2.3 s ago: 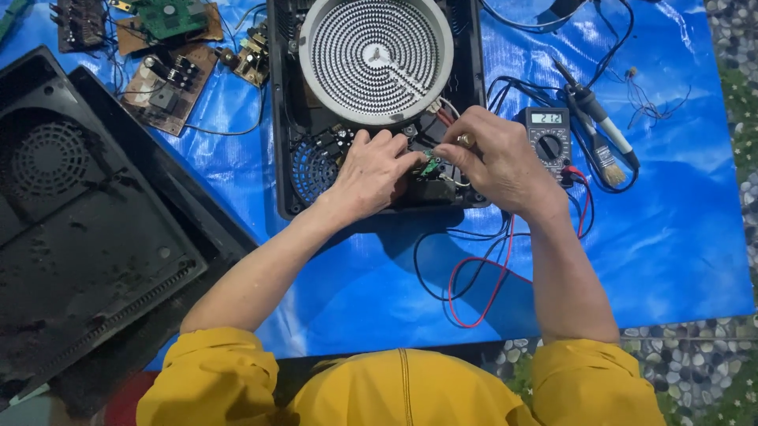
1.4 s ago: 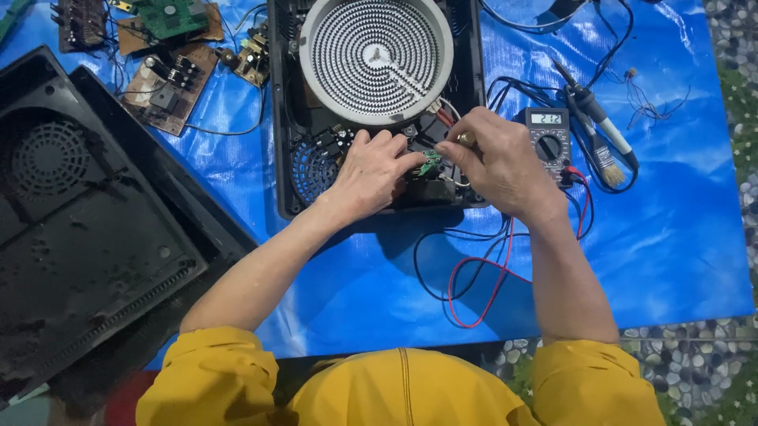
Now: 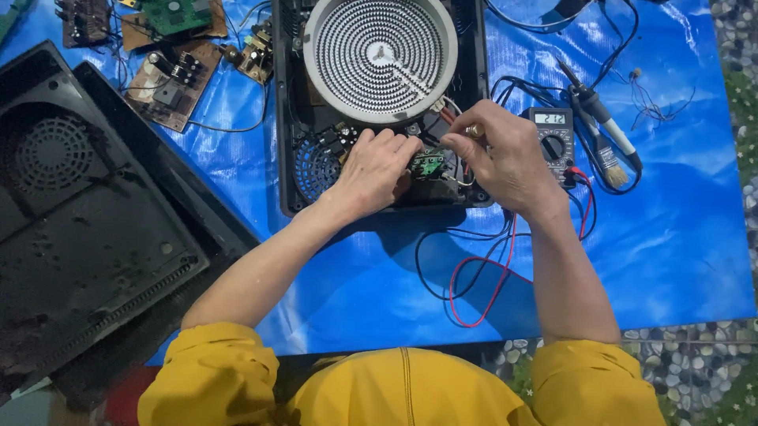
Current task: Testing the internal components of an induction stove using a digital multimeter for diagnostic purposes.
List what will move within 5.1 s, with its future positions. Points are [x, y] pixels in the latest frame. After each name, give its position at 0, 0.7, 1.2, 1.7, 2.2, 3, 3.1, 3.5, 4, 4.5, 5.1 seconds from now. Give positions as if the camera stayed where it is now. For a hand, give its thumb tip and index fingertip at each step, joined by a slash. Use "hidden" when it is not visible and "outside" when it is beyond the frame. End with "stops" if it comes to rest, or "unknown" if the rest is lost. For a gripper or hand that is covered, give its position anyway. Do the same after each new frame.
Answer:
left hand: [405, 176]/[412, 155] [405, 168]/[410, 161] [409, 165]/[413, 160] [408, 167]/[415, 162] [404, 176]/[410, 165] [404, 178]/[411, 164] [406, 177]/[411, 165] [405, 175]/[415, 162] [406, 175]/[422, 159] [397, 176]/[408, 161] [389, 179]/[410, 164]
right hand: [448, 132]/[451, 132] [438, 139]/[442, 140] [445, 134]/[447, 135] [440, 141]/[442, 141] [451, 134]/[453, 136] [446, 134]/[452, 137] [447, 134]/[452, 137] [452, 130]/[456, 133] [449, 139]/[450, 140] [457, 135]/[461, 134] [439, 146]/[451, 139]

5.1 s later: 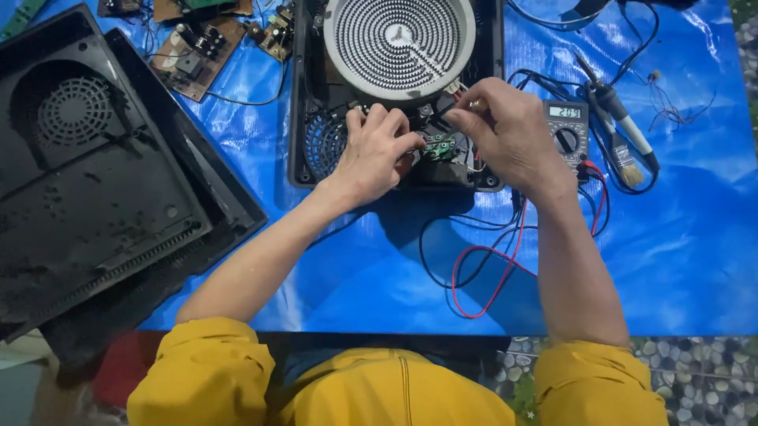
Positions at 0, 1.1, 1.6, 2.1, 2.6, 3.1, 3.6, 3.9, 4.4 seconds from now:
metal-handled screwdriver: [476, 105] [467, 113] [465, 115] [468, 112] [466, 117] [472, 111] [493, 98] [481, 105] [468, 111]
left hand: [397, 158]/[419, 142] [411, 160]/[416, 147] [410, 162]/[418, 146] [408, 164]/[420, 144] [410, 163]/[420, 145] [430, 153]/[423, 149] [433, 139]/[425, 142] [434, 138]/[426, 140] [435, 155]/[431, 147]
right hand: [449, 114]/[462, 109] [444, 116]/[449, 118] [446, 117]/[447, 119] [447, 115]/[450, 118] [447, 122]/[450, 123] [446, 115]/[452, 117] [468, 104]/[482, 108] [460, 112]/[471, 116] [450, 115]/[458, 117]

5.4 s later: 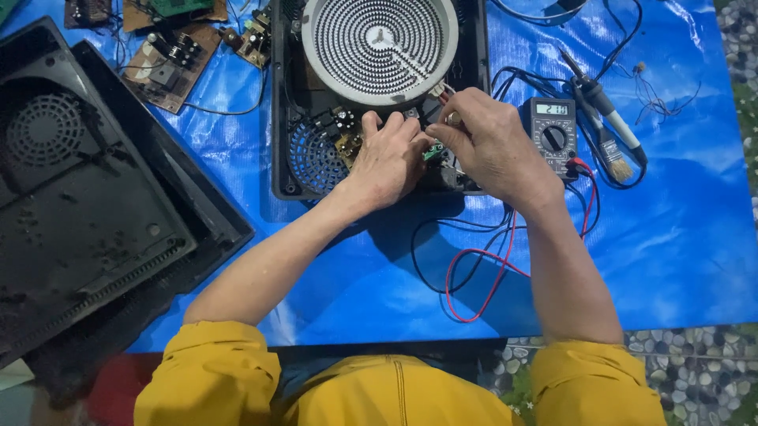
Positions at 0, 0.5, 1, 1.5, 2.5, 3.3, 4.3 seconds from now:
left hand: [420, 165]/[420, 151] [422, 167]/[424, 151] [422, 162]/[425, 151] [421, 162]/[424, 151] [417, 157]/[418, 151] [412, 148]/[410, 150] [401, 147]/[399, 152]
right hand: [432, 123]/[441, 129] [434, 119]/[442, 123] [440, 111]/[445, 114] [439, 107]/[442, 114] [439, 114]/[445, 118] stops

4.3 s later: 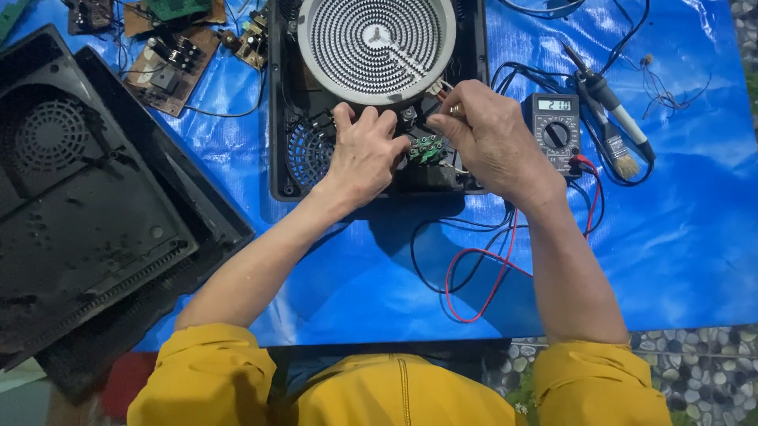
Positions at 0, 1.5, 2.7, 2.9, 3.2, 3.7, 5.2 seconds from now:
left hand: [399, 146]/[397, 151] [404, 150]/[413, 138] [403, 148]/[399, 145] [401, 156]/[399, 153] [402, 153]/[395, 154] [401, 150]/[393, 155] [401, 151]/[404, 149]

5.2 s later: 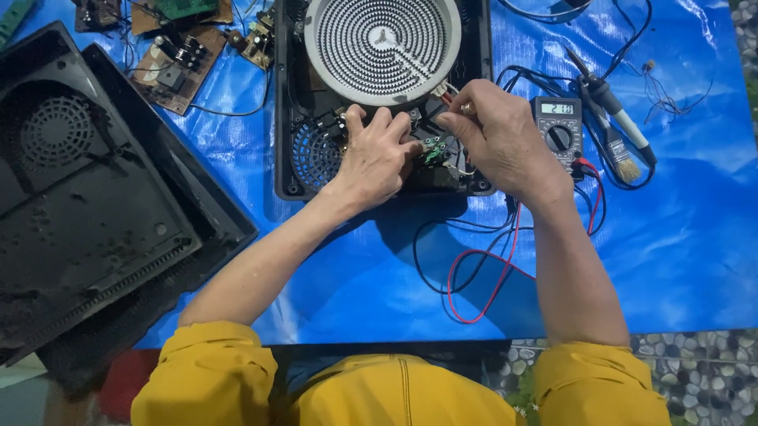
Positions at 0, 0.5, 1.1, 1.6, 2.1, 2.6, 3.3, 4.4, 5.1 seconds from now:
left hand: [406, 152]/[409, 150] [405, 149]/[404, 151] [395, 141]/[406, 131] [402, 155]/[402, 146] [404, 157]/[401, 154] [406, 156]/[399, 155] [408, 157]/[401, 156] [402, 160]/[406, 151] [401, 157]/[402, 149]

